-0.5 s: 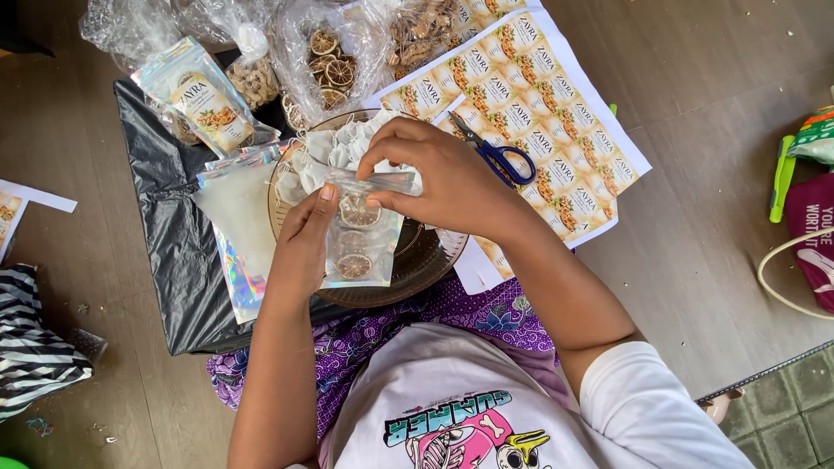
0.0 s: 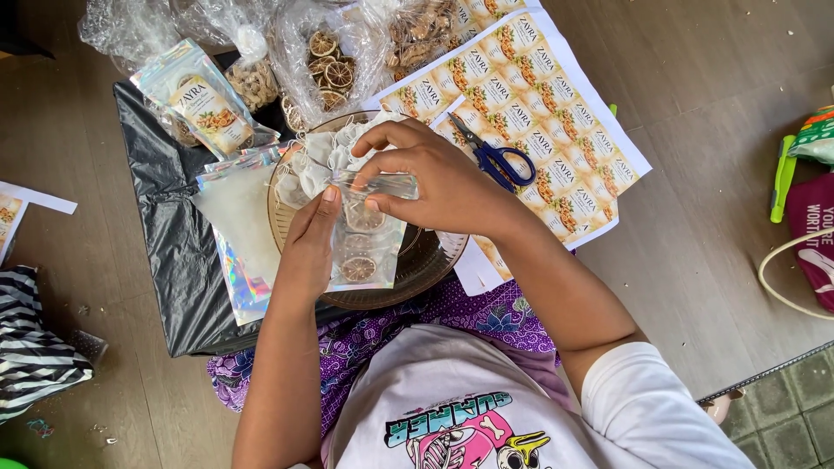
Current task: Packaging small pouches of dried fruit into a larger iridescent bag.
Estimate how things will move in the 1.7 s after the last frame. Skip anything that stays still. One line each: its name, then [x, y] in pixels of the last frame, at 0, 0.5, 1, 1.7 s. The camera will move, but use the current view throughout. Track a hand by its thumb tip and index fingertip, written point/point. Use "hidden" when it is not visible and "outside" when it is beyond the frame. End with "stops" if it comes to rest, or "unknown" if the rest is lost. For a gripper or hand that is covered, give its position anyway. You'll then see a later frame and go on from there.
clear iridescent zip pouch with dried citrus slices: [364, 233] [358, 227] [365, 232] [351, 222]
left hand: [334, 178]/[370, 194] [320, 188]/[339, 221] [332, 186]/[353, 217] [306, 206]/[308, 183]
right hand: [370, 202]/[362, 190] [381, 201]/[375, 186] [369, 205]/[365, 197] [415, 194]/[408, 164]

